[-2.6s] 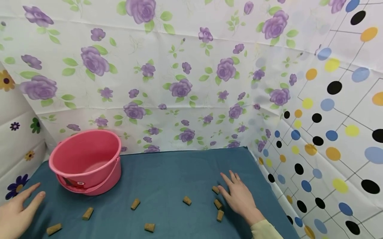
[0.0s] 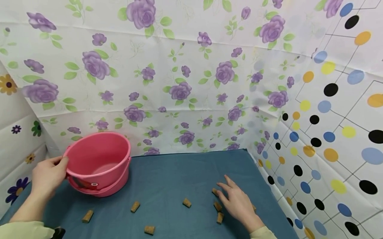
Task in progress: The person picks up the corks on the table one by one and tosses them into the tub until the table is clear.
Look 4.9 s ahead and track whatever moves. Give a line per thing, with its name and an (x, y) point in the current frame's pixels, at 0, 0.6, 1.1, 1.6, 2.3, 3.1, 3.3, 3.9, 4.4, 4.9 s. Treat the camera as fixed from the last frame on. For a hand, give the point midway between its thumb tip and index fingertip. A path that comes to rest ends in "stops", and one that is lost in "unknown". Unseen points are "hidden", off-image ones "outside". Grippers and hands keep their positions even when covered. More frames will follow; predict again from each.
pink plastic bucket: (98, 164) (117, 162) (141, 164) (154, 166) stops
left hand: (67, 155) (90, 154) (116, 155) (129, 157) (129, 160) (127, 157) (125, 156) (126, 151) stops
right hand: (213, 187) (213, 187) (212, 187) (211, 187) (210, 187) (220, 185) (222, 185) (223, 186) (227, 188) (233, 190)

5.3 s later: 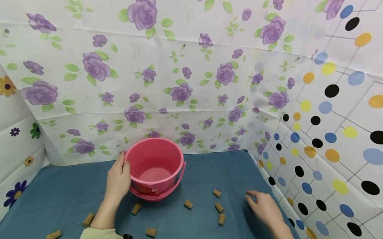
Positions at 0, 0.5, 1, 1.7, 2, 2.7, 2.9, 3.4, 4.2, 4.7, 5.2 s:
brown cork: (253, 208) (253, 208) (253, 208) hidden hidden (253, 207) (253, 207) (254, 207) (253, 203) (248, 196) (242, 189)
right hand: (241, 193) (246, 195) (247, 196) (247, 203) (246, 203) (246, 207) (248, 207) (250, 209) (248, 205) (242, 196) (236, 189)

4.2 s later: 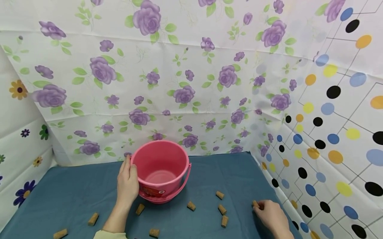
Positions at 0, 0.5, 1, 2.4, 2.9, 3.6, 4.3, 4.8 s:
brown cork: (256, 204) (251, 198) (245, 190) (205, 175) (196, 164) (178, 161) (165, 160) (161, 162)
right hand: (251, 207) (245, 198) (239, 191) (202, 174) (192, 165) (175, 161) (164, 162) (161, 164)

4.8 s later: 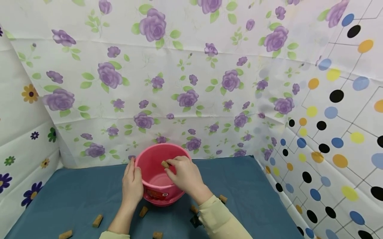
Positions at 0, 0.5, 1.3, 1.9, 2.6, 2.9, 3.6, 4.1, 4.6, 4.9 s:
brown cork: (165, 165) (162, 167) (169, 174) stops
right hand: (165, 166) (162, 166) (175, 166) (191, 171) (211, 178) (217, 181) (221, 191) (220, 193) (218, 195) (219, 196)

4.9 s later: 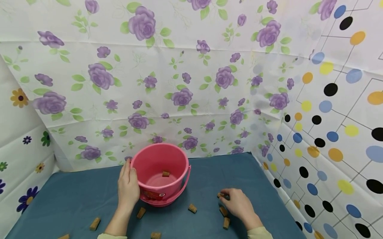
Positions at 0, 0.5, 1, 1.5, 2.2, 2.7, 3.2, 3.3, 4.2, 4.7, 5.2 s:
brown cork: (220, 196) (221, 196) (221, 196) (222, 196) (223, 194) (222, 192) (221, 191) (220, 190) (222, 182) (215, 177) (209, 171)
right hand: (216, 194) (219, 197) (220, 197) (220, 197) (221, 195) (220, 192) (218, 191) (219, 191) (220, 183) (212, 177) (207, 172)

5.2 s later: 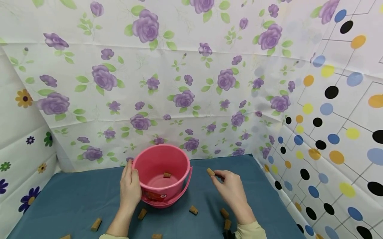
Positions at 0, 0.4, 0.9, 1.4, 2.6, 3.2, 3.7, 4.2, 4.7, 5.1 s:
brown cork: (211, 172) (201, 169) (192, 168) (185, 166) (170, 168) (168, 177) (166, 185) stops
right hand: (209, 173) (200, 170) (192, 168) (184, 166) (170, 169) (170, 168) (171, 168) (174, 169) (179, 172) (187, 172)

